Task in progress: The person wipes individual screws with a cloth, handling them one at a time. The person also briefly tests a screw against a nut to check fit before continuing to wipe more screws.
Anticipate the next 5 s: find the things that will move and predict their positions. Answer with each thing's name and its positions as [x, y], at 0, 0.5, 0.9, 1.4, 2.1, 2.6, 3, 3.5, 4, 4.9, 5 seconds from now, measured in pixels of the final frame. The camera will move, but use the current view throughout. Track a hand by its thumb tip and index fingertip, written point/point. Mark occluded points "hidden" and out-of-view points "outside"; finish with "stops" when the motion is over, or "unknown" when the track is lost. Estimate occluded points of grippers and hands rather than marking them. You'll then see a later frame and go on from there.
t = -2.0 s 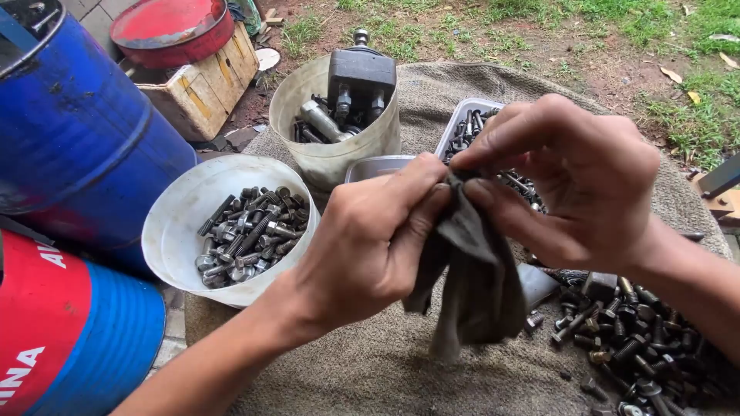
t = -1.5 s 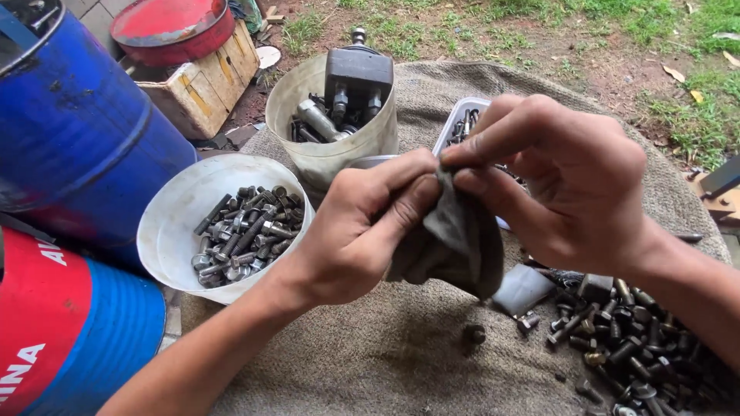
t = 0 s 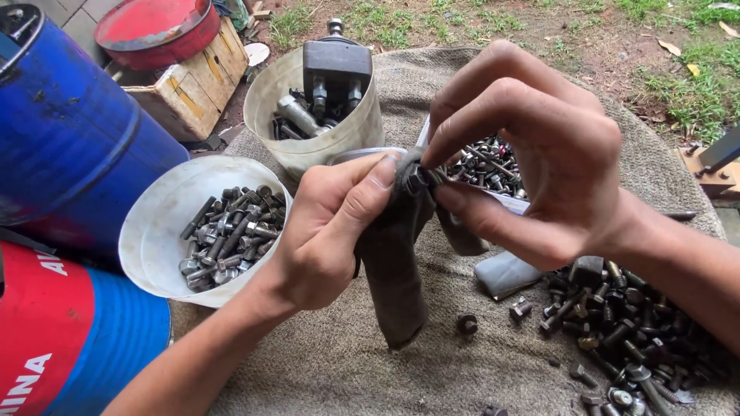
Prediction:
dark grey cloth rag: [395, 245] [404, 248] [405, 244] [434, 217] [434, 208] [439, 228] [423, 272] [445, 280] [445, 297] [407, 358] [407, 358]
thick flanged hex bolt: [416, 180] [418, 182] [418, 178] [427, 170] [425, 159] [438, 218] [446, 259] [455, 302] [430, 305] [446, 370] [459, 348]
left hand: [387, 168]/[381, 219] [385, 173]/[385, 210] [385, 173]/[389, 205] [400, 170]/[410, 192] [393, 165]/[403, 185] [412, 176]/[395, 213] [474, 294]/[423, 228] [443, 311]/[434, 294] [425, 319]/[419, 300] [451, 382]/[423, 362] [465, 365]/[437, 352]
right hand: [436, 185]/[430, 156] [431, 185]/[431, 159] [448, 175]/[439, 158] [457, 154]/[444, 143] [456, 148]/[445, 139] [427, 190]/[443, 173] [443, 279]/[475, 266] [474, 351]/[490, 323] [493, 367]/[458, 316] [371, 271]/[320, 209] [423, 280]/[419, 264]

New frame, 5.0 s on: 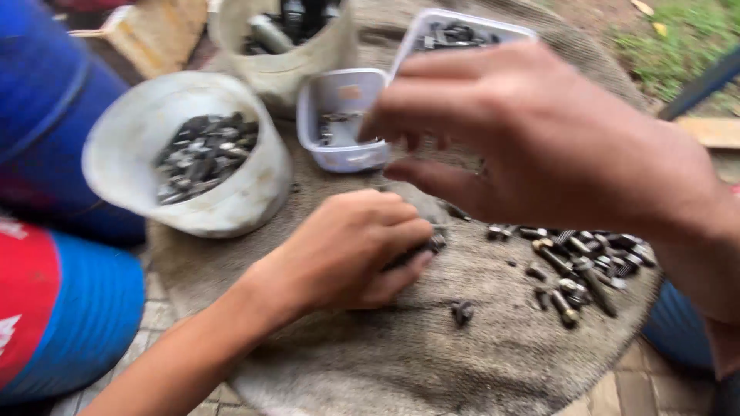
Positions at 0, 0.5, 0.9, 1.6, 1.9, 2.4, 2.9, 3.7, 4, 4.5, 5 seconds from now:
thick flanged hex bolt: [428, 244] [419, 205] [398, 183] [379, 171] [370, 154] [369, 153] [376, 163] [386, 173] [386, 175] stops
long thin bolt: hidden hidden [311, 330] [272, 365] [323, 296] [427, 151] [405, 153] [407, 169] hidden hidden hidden
left hand: [433, 257]/[409, 249] [417, 213]/[421, 198] [416, 199]/[395, 181] [385, 177]/[368, 169] [385, 175]/[360, 161] [394, 187]/[358, 154] [394, 173]/[368, 161] [374, 175]/[369, 174] [379, 176]/[373, 177] [383, 177]/[382, 176] [378, 172]/[389, 169]
right hand: [394, 163]/[390, 144] [536, 227]/[523, 229] [489, 212]/[491, 216] [293, 349]/[308, 344] [402, 222]/[394, 223] [415, 148]/[393, 136] [407, 171]/[411, 146] [409, 182]/[404, 164] [411, 178]/[406, 166] [413, 176]/[407, 170] [426, 167]/[405, 161]

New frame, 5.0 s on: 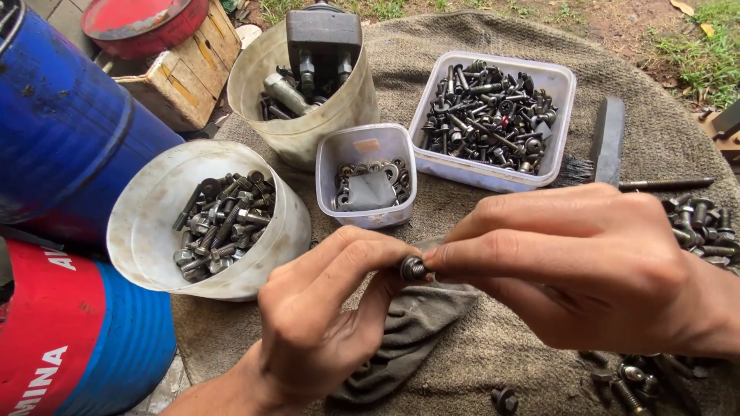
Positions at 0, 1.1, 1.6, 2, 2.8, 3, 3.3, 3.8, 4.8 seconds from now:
thick flanged hex bolt: [412, 269] [424, 280] [429, 283] [420, 278] [410, 246] [413, 248] [417, 249] stops
long thin bolt: hidden [475, 217] [485, 230] [478, 186] [445, 232] [436, 244] hidden hidden hidden
left hand: [400, 259]/[412, 257] [420, 276]/[420, 267] [416, 280]/[422, 267] [405, 268]/[424, 260] [396, 248]/[407, 235] [397, 250]/[411, 240] [391, 249]/[410, 236] [393, 248]/[408, 244] [367, 254]/[410, 241]
right hand: [457, 269]/[431, 256] [464, 223]/[435, 193] [431, 305]/[440, 259] [466, 200]/[410, 160] [448, 245]/[428, 233] [451, 263]/[442, 247] [463, 252]/[437, 241] [457, 260]/[441, 243] [473, 263]/[437, 240]

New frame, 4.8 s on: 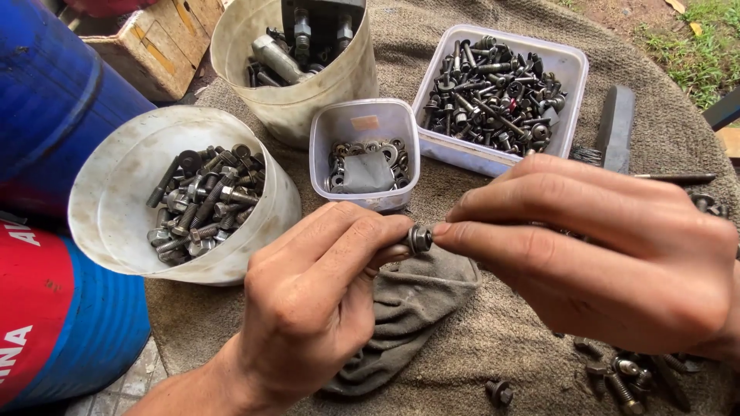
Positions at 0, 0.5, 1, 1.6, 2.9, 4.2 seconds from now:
long thin bolt: hidden hidden hidden [481, 222] [451, 245] hidden
left hand: [358, 241]/[406, 228] [369, 240]/[408, 231] [370, 231]/[406, 233] [380, 225]/[400, 232] [369, 226]/[402, 233] [381, 229]/[416, 233]
right hand: [479, 254]/[439, 227] [492, 255]/[447, 232] [483, 244]/[439, 235] [466, 234]/[471, 223] [465, 251]/[451, 229] [461, 261]/[449, 232]

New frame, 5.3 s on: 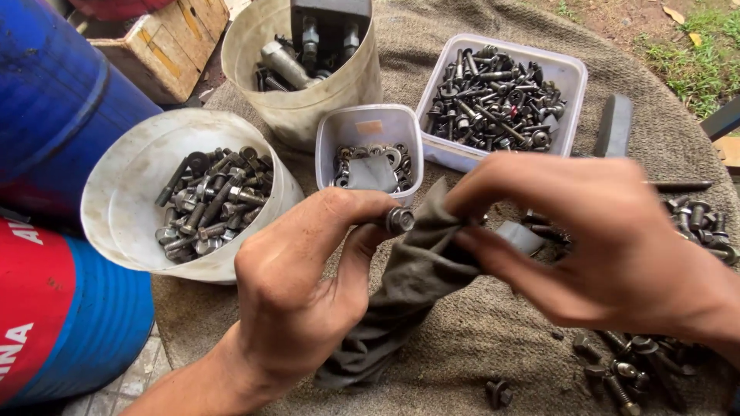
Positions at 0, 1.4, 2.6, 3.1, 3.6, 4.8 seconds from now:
dark grey cloth rag: [410, 277] [418, 298] [447, 299] [449, 271] [485, 295] [485, 280]
thick flanged hex bolt: [397, 220] [410, 245] [421, 255] [196, 202] hidden hidden
long thin bolt: hidden hidden [462, 252] [495, 260] [532, 269] hidden
left hand: [376, 218]/[394, 209] [393, 247]/[410, 236] [393, 251]/[430, 262] [194, 189]/[189, 186] [419, 231]/[443, 231] [469, 209]/[492, 194]
right hand: [458, 237]/[451, 212] [441, 270]/[430, 245] [496, 224]/[464, 221] [484, 180]/[485, 170] [565, 232]/[550, 216] [527, 166]/[504, 171]

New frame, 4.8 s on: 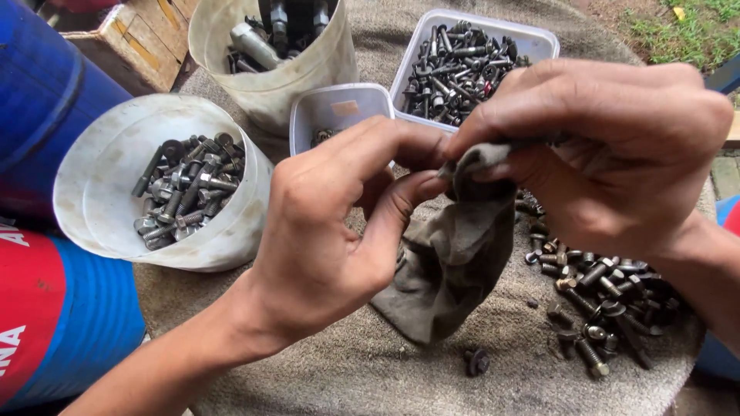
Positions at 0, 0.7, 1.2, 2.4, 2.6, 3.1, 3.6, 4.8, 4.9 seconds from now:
dark grey cloth rag: [457, 248] [500, 211] [468, 242] [457, 260] [457, 260] [457, 260] [457, 260] [470, 296] [471, 297]
long thin bolt: hidden [445, 143] [431, 175] [433, 113] [442, 106] [445, 98] [303, 79] [155, 245] [155, 245]
left hand: [432, 175]/[451, 158] [411, 152]/[435, 147] [405, 151]/[441, 158] [416, 117]/[410, 102] [412, 117]/[400, 103] [401, 103]/[403, 90] [278, 87]/[284, 80] [529, 258]/[489, 251] [526, 255]/[504, 239]
right hand: [486, 129]/[465, 136] [580, 95]/[539, 57] [469, 186]/[462, 170] [456, 121]/[490, 75] [467, 112]/[501, 70] [468, 120]/[506, 64] [485, 162]/[486, 96] [565, 261]/[553, 231] [565, 263]/[553, 237]

